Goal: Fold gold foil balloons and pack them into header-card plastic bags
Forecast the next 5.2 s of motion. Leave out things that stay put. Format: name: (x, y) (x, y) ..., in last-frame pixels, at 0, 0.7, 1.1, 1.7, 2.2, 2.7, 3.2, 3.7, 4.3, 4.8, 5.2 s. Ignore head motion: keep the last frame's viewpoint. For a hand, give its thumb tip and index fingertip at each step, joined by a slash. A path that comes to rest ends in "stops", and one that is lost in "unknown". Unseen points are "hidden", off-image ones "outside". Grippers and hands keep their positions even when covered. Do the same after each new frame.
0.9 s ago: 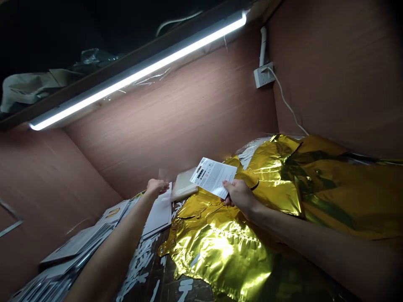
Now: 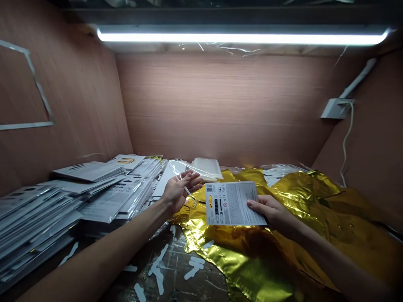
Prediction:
printed header card with folded balloon: (233, 204) (233, 195) (233, 193) (235, 189) (235, 189) (234, 189) (233, 188) (220, 190) (203, 182) (205, 182) (199, 179)
clear plastic bag: (191, 178) (198, 177) (203, 176) (203, 171) (203, 170) (206, 171) (205, 168) (203, 175) (201, 181) (203, 181) (199, 179)
left hand: (192, 175)/(192, 173) (202, 186)/(203, 183) (203, 187)/(209, 185) (210, 190)/(213, 187) (207, 188)/(213, 186) (208, 188)/(210, 184) (213, 189)/(214, 187) (203, 181)/(203, 176) (200, 177)/(202, 178) (202, 178)/(201, 175) (203, 178)/(204, 179)
right hand: (244, 201)/(252, 214) (244, 196)/(251, 210) (246, 195)/(249, 209) (248, 194)/(251, 209) (248, 195)/(250, 211) (247, 197)/(248, 213) (245, 197)/(244, 213) (239, 202)/(239, 215) (220, 194)/(222, 206) (222, 195)/(224, 210) (219, 190)/(220, 206)

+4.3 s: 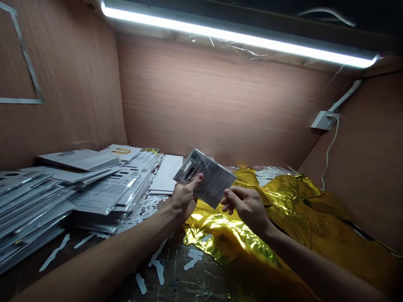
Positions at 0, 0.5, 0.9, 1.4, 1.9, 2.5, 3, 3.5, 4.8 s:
printed header card with folded balloon: (205, 178) (207, 179) (202, 175) (196, 172) (194, 177) (197, 181) (200, 183) (200, 183) (207, 191)
clear plastic bag: (204, 177) (206, 178) (202, 175) (196, 172) (194, 177) (198, 183) (201, 185) (200, 185) (208, 194)
thin white straw: hidden hidden hidden hidden hidden (252, 165) (244, 183) (242, 179) hidden
left hand: (203, 173)/(204, 174) (206, 174)/(203, 171) (207, 175)/(206, 175) (199, 173)/(200, 170) (197, 176)/(197, 173) (195, 176)/(197, 176) (198, 176)/(202, 177) (198, 176)/(202, 175) (206, 190)/(197, 174)
right hand: (224, 190)/(223, 202) (224, 192)/(224, 206) (221, 187)/(221, 202) (230, 179)/(228, 191) unknown

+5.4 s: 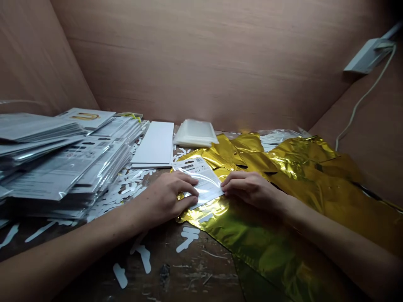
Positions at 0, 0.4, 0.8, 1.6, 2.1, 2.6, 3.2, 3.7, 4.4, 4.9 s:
left hand: (198, 199)/(201, 200) (199, 199)/(203, 197) (200, 201)/(203, 200) (202, 200)/(205, 199) (202, 201)/(204, 198) (202, 200)/(205, 198) (204, 202)/(206, 199) (203, 206)/(202, 218) (191, 203)/(197, 206) (188, 204)/(198, 205)
right hand: (227, 191)/(223, 196) (208, 211)/(200, 215) (206, 218)/(204, 226) (205, 214)/(201, 221) (210, 214)/(208, 225) (208, 215)/(209, 223) (274, 138)/(278, 136) (238, 200)/(232, 197) (225, 195)/(227, 198) (231, 188)/(229, 191)

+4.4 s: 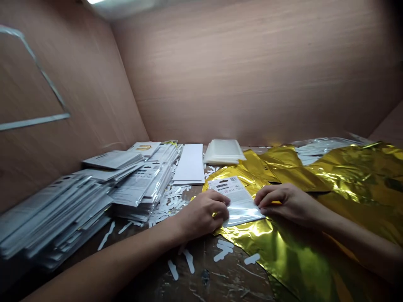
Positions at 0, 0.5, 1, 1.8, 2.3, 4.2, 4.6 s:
printed header card with folded balloon: (234, 200) (249, 200) (249, 197) (257, 196) (164, 127) (137, 140) (143, 146)
clear plastic bag: (234, 200) (249, 200) (249, 197) (257, 196) (164, 127) (137, 140) (143, 146)
left hand: (225, 215)/(230, 219) (222, 216)/(231, 218) (226, 214)/(232, 208) (226, 196)/(257, 178) (161, 128)/(157, 128) (145, 136)/(144, 135) (156, 144)/(155, 142)
right hand: (258, 210)/(260, 214) (264, 203)/(262, 207) (263, 198)/(261, 205) (259, 205)/(254, 209) (259, 203)/(259, 209) (230, 189)/(231, 193) (234, 194)/(238, 198)

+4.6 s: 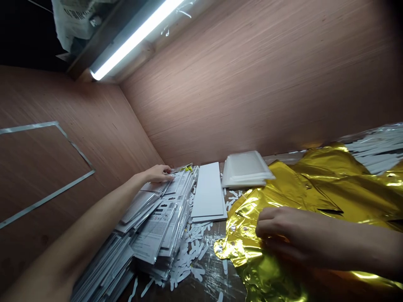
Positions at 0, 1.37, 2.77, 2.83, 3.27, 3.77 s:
printed header card with folded balloon: (161, 180) (158, 190) stops
clear plastic bag: (161, 180) (158, 190) stops
gold foil balloon: (274, 252) (274, 252) (274, 252) (274, 252) (274, 252) (310, 263)

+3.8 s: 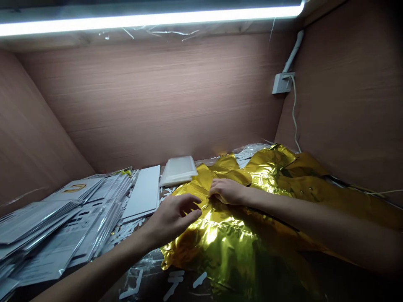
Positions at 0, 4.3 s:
gold foil balloon: (217, 235) (194, 220)
right hand: (214, 194)/(210, 200) (225, 196)/(226, 196)

